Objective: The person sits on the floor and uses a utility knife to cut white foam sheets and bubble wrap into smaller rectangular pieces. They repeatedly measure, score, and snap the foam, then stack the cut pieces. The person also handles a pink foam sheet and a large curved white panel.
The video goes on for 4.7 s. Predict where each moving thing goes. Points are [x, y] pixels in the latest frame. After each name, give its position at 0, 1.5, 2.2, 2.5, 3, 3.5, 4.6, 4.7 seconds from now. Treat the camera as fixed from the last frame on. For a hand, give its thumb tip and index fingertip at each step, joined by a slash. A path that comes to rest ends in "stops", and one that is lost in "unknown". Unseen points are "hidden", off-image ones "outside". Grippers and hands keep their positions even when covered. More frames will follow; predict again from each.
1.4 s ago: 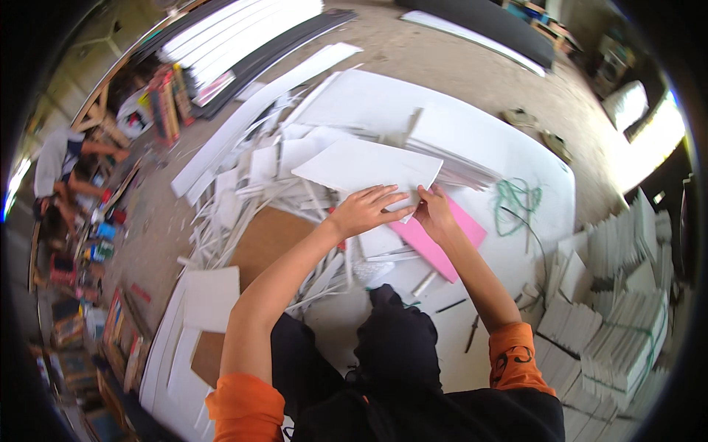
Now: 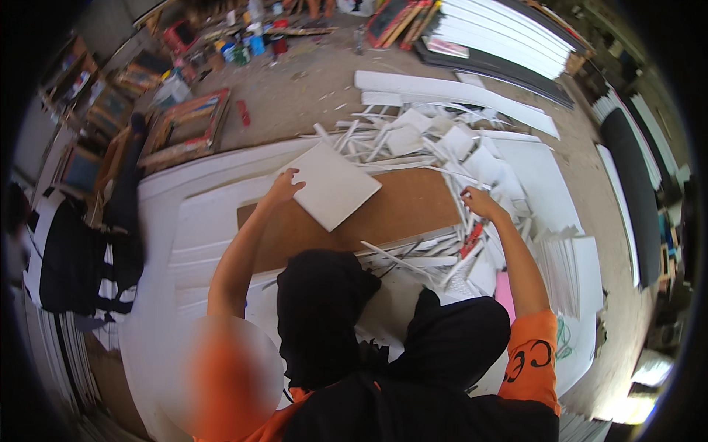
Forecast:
white foam sheet with bubble-textured side: [330, 185] [481, 172] [473, 168] [464, 169] [466, 170] [464, 170] [457, 171] [454, 170]
red utility knife: [471, 240] [471, 240] [468, 246] [492, 247] [490, 195] [487, 192] [477, 219] [474, 218]
left hand: [308, 185]/[300, 172] [437, 161]/[446, 154] [465, 166]/[464, 153] [469, 164]/[462, 158] [470, 163]/[463, 158] [469, 164]/[464, 161] [473, 183]/[471, 173] [473, 182]/[470, 172]
right hand: [464, 199]/[465, 197] [475, 243]/[482, 240] [465, 244]/[476, 242] [488, 240]/[485, 239] [476, 208]/[481, 213] [472, 202]/[477, 208] [469, 204]/[472, 203] [468, 204]/[471, 202]

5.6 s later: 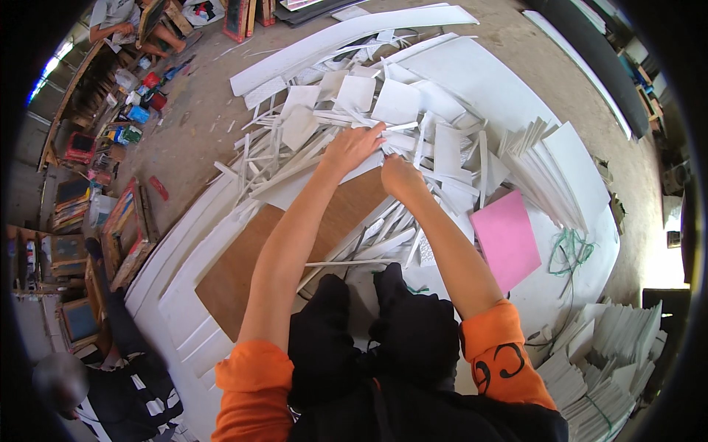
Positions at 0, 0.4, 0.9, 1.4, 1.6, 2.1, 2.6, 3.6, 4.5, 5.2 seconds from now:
white foam sheet with bubble-textured side: [321, 172] [318, 173] [318, 174] [320, 177] [317, 179] [320, 183] [313, 181] [341, 136] [331, 137] [332, 183]
red utility knife: [389, 166] [385, 160] [387, 161] [394, 173] [389, 173] [402, 194] [385, 178] [449, 171] [463, 90] [432, 116]
left hand: [384, 141]/[380, 129] [384, 142]/[381, 125] [377, 138]/[370, 129] [384, 145]/[376, 131] [385, 145]/[377, 131] [386, 147]/[379, 132] [387, 146]/[380, 131] [308, 80]/[296, 61] [269, 158]/[239, 137] [250, 159]/[231, 145]
right hand: [390, 174]/[395, 165] [388, 170]/[394, 166] [390, 168]/[394, 162] [389, 172]/[393, 167] [387, 175]/[390, 168] [395, 177]/[395, 176] [381, 182]/[387, 181] [444, 162]/[440, 168] [435, 97]/[439, 85] [421, 128]/[414, 114]

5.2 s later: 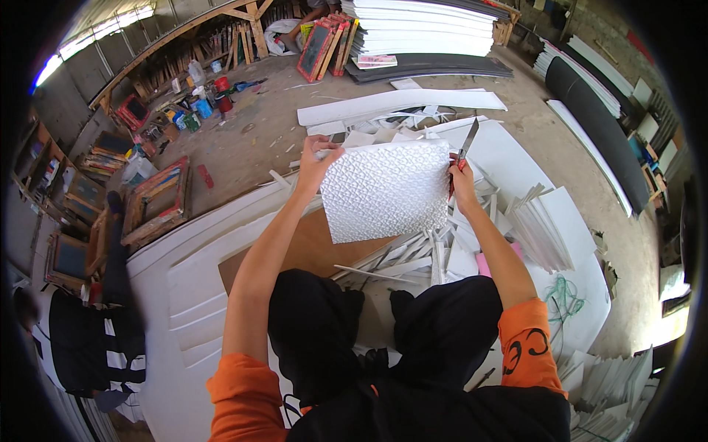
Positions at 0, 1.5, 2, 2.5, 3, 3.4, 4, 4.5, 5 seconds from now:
white foam sheet with bubble-textured side: [386, 190] [351, 195] stops
red utility knife: [459, 161] [412, 192] [405, 187] [409, 202] [409, 197] [417, 202] [404, 202] [417, 209] [410, 213]
left hand: [340, 152]/[327, 140] [378, 177]/[371, 159] [373, 178]/[372, 160] [375, 179]/[373, 165] [382, 183]/[381, 168] [376, 173]/[372, 162] [388, 163]/[382, 155] [394, 162]/[387, 156] [393, 167]/[387, 161]
right hand: [451, 168]/[448, 159] [404, 183]/[413, 185] [404, 181]/[411, 189] [400, 185]/[402, 182] [400, 182]/[404, 177] [405, 187]/[408, 182] [393, 179]/[395, 177] [404, 188]/[407, 191] [399, 192]/[399, 196]

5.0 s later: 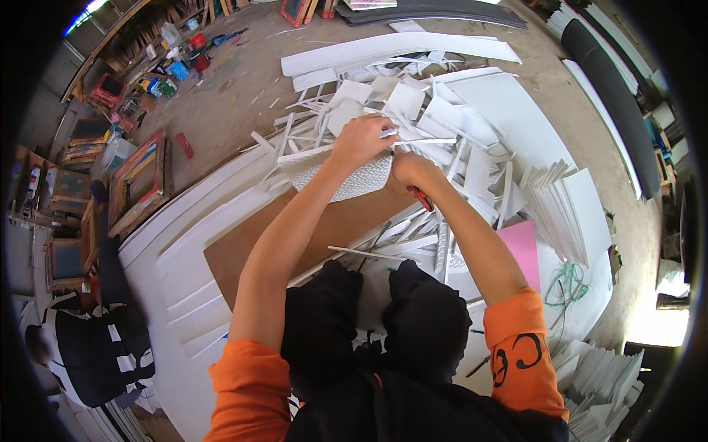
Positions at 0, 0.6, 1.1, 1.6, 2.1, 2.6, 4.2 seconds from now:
red utility knife: [416, 192] [420, 200] [406, 197] [412, 204] [400, 204] [405, 203] [388, 203]
right hand: [403, 167]/[403, 170] [404, 174]/[409, 181] [393, 177]/[396, 173] [401, 192]/[404, 182] [389, 185]/[393, 183] [397, 195]/[400, 193] [382, 207]/[389, 207]

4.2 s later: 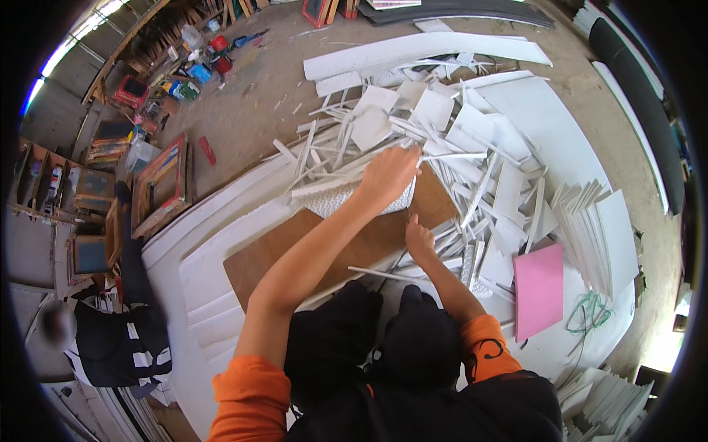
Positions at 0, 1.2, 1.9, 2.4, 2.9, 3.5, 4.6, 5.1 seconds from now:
white foam sheet with bubble-textured side: [356, 190] [395, 150] [374, 203] [405, 180] [387, 172] [341, 159] [545, 212] [635, 248]
red utility knife: [413, 220] [491, 137] [472, 174] [496, 174] [495, 188] [481, 179] [452, 200] [452, 200]
left hand: [417, 172]/[410, 156] [324, 101]/[311, 106] [314, 143]/[306, 147] [361, 156]/[348, 150] [305, 144]/[305, 146] [276, 135]/[286, 145] [525, 179]/[514, 187] [627, 212]/[608, 186]
right hand: [406, 224]/[414, 224] [504, 110]/[490, 112] [443, 178]/[458, 168] [504, 139]/[498, 145] [513, 173]/[510, 171] [482, 191]/[485, 181] [618, 250]/[591, 235] [638, 308]/[647, 301]

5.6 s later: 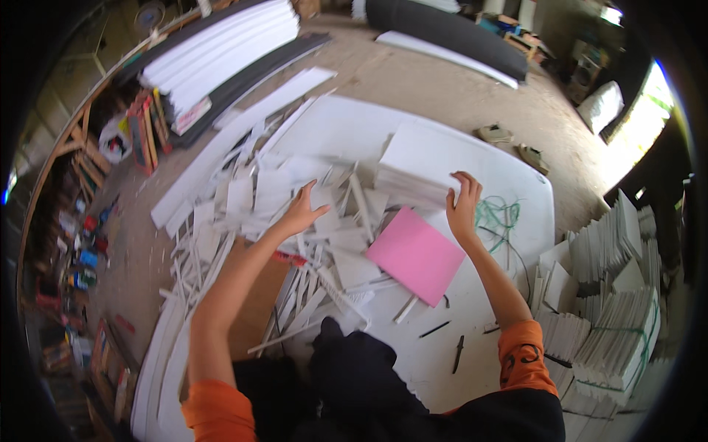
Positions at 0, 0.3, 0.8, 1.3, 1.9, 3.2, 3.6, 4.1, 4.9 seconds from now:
left hand: [328, 208]/[313, 181] [287, 276]/[290, 264] [204, 388]/[208, 389] [205, 326]/[210, 328] [438, 174]/[429, 174] [473, 91]/[470, 97] [424, 56]/[420, 62] [352, 47]/[351, 55] [268, 113]/[270, 118]
right hand: [452, 195]/[454, 179] [364, 260]/[357, 261] [396, 258]/[399, 259] [560, 438]/[554, 438] [617, 334]/[611, 341] [563, 93]/[563, 97] [497, 47]/[500, 51] [393, 15]/[397, 19] [285, 74]/[290, 81]

